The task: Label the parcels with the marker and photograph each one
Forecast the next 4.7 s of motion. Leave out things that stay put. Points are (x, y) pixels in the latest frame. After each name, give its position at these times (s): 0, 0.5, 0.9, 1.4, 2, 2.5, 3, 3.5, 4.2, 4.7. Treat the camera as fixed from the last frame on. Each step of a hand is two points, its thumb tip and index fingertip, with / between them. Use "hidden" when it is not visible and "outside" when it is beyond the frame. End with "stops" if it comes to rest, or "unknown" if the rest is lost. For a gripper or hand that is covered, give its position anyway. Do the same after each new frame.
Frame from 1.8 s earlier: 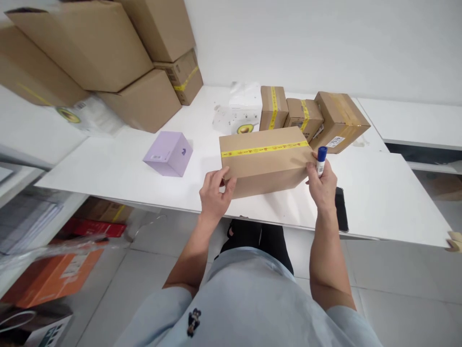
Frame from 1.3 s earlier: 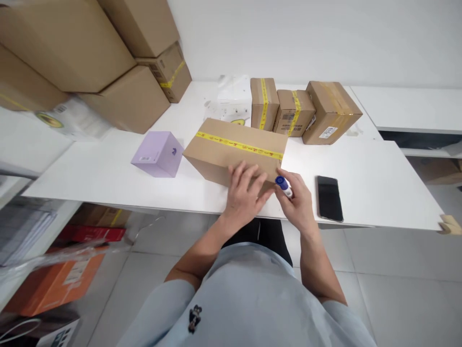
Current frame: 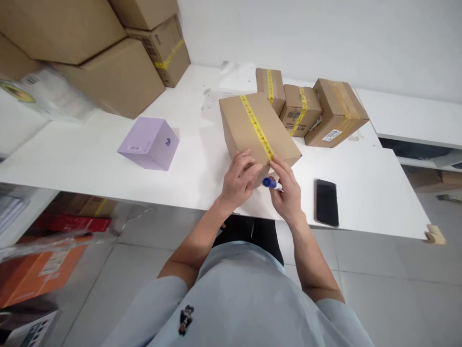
white marker with blue cap: (273, 183) (283, 180) (364, 178) (318, 146) (309, 141) (310, 142) (314, 144) (310, 170) (293, 184) (293, 184)
right hand: (273, 182)/(268, 160) (277, 177)/(272, 164) (366, 154)/(326, 155) (286, 149)/(281, 149) (276, 152)/(275, 156) (275, 152)/(274, 157) (277, 152)/(276, 157) (297, 176)/(302, 180) (316, 198)/(339, 202) (312, 197)/(332, 198)

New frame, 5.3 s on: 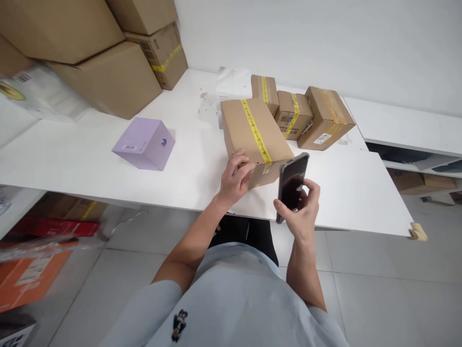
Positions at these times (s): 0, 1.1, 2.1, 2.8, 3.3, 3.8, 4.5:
large cardboard box with yellow tape: (256, 139) (253, 130) (253, 129) (253, 129) (254, 137) stops
black smartphone: (292, 186) (262, 178) (264, 175) (264, 174) (293, 176) (328, 197) (329, 201)
right hand: (274, 199)/(298, 182) (249, 189)/(276, 173) (249, 187)/(276, 171) (250, 186)/(276, 171) (275, 183)/(302, 173) (314, 197)/(336, 199) (285, 183)/(296, 181)

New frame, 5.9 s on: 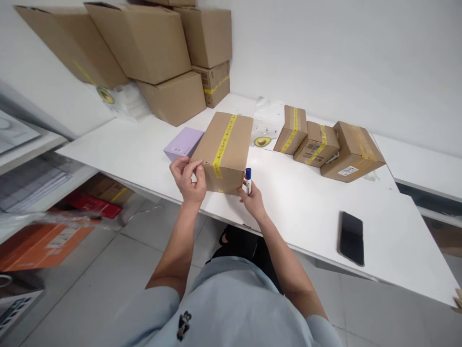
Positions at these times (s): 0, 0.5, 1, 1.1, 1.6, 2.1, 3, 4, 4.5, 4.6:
large cardboard box with yellow tape: (224, 151) (211, 144) stops
white marker with blue cap: (248, 182) (241, 178) (305, 193) (304, 191) (308, 186) (311, 193) (348, 214) (356, 210) (346, 193) (347, 194)
white Super Meal avocado package: (266, 124) (266, 124) (266, 124) (266, 124) (280, 114) (284, 121) (300, 183) (297, 181) stops
right hand: (238, 189)/(242, 175) (231, 185)/(233, 172) (284, 191)/(283, 188) (283, 191)/(282, 189) (282, 189)/(280, 188) (283, 190)/(283, 190) (320, 199)/(310, 196) (335, 195)/(335, 187) (320, 179)/(313, 177) (321, 179)/(313, 176)

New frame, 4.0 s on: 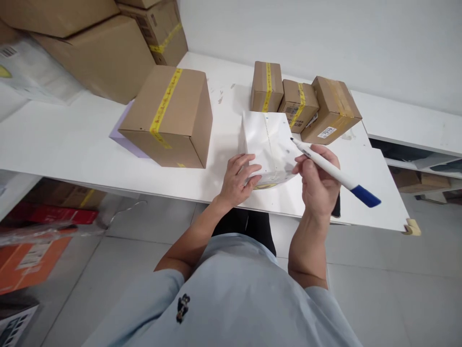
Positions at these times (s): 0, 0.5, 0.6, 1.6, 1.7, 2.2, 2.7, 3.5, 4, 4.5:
white marker with blue cap: (335, 173) (326, 148) (326, 150) (307, 201) (321, 196) (303, 186) (309, 186) (314, 195) (311, 193) (308, 190)
white Super Meal avocado package: (268, 148) (266, 147) (266, 148) (263, 164) (269, 163) (269, 163) (270, 164) (273, 159) (280, 160) (277, 163)
left hand: (259, 176)/(260, 168) (258, 178)/(257, 168) (256, 177)/(256, 168) (214, 146)/(222, 140) (210, 150)/(221, 148) (239, 154)/(230, 129) (231, 156)/(232, 146) (232, 159)/(231, 139) (238, 159)/(240, 141) (256, 175)/(244, 137)
right hand: (312, 159)/(313, 150) (296, 144)/(290, 143) (298, 144)/(290, 142) (289, 187)/(309, 179) (308, 180)/(324, 173) (291, 171)/(306, 166) (293, 171)/(310, 164) (314, 173)/(308, 174) unknown

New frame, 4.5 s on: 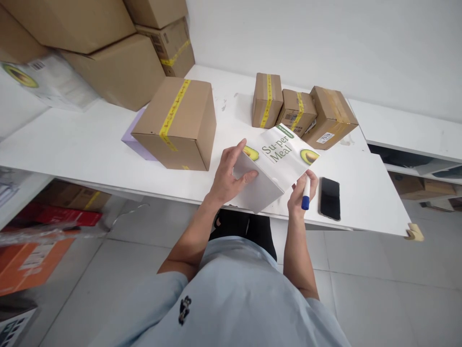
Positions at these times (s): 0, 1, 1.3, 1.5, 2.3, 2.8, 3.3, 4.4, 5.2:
white marker with blue cap: (307, 192) (317, 196) (316, 193) (317, 193) (326, 172) (312, 173) (311, 185) (317, 166) (312, 166)
white Super Meal avocado package: (276, 165) (273, 170) (273, 168) (272, 168) (274, 170) (269, 161) (270, 154) (274, 150) (273, 149)
left hand: (257, 175)/(246, 140) (249, 164)/(245, 146) (247, 186)/(247, 150) (245, 189)/(246, 150) (250, 169)/(247, 140) (252, 174)/(256, 160) (259, 181)/(265, 174) (263, 178)/(262, 172) (264, 178)/(262, 173)
right hand: (305, 175)/(303, 172) (298, 183)/(314, 172) (298, 182)/(314, 169) (298, 181)/(314, 168) (313, 150)/(317, 147) (295, 159)/(303, 152) (292, 174)/(303, 163) (280, 168)/(278, 171) (276, 168)/(275, 171)

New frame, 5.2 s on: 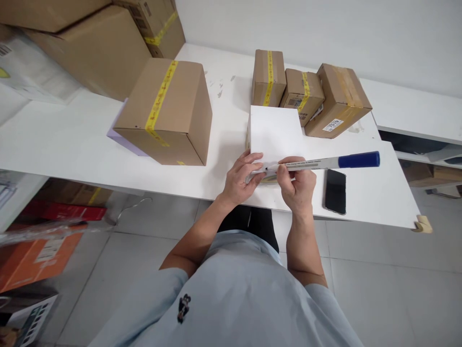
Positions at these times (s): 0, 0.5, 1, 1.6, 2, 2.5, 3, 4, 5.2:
white marker with blue cap: (323, 164) (326, 166) (341, 163) (288, 190) (288, 190) (288, 190) (288, 190) hidden hidden
black smartphone: (335, 192) (335, 192) (335, 192) (335, 192) (336, 188) (351, 192) (311, 203) (285, 193) (285, 191)
left hand: (265, 175)/(263, 169) (265, 175)/(262, 168) (265, 175)/(263, 168) (265, 174)/(262, 167) (265, 175)/(263, 167) (265, 173)/(263, 167) (269, 169)/(264, 162) (268, 169)/(266, 156) unknown
right hand: (279, 164)/(277, 167) (283, 165)/(280, 165) (319, 168)/(317, 173) (303, 178)/(306, 181) (320, 190)/(346, 193) (354, 199)/(340, 190) (280, 213)/(303, 187) (257, 199)/(286, 174) (257, 194)/(286, 173)

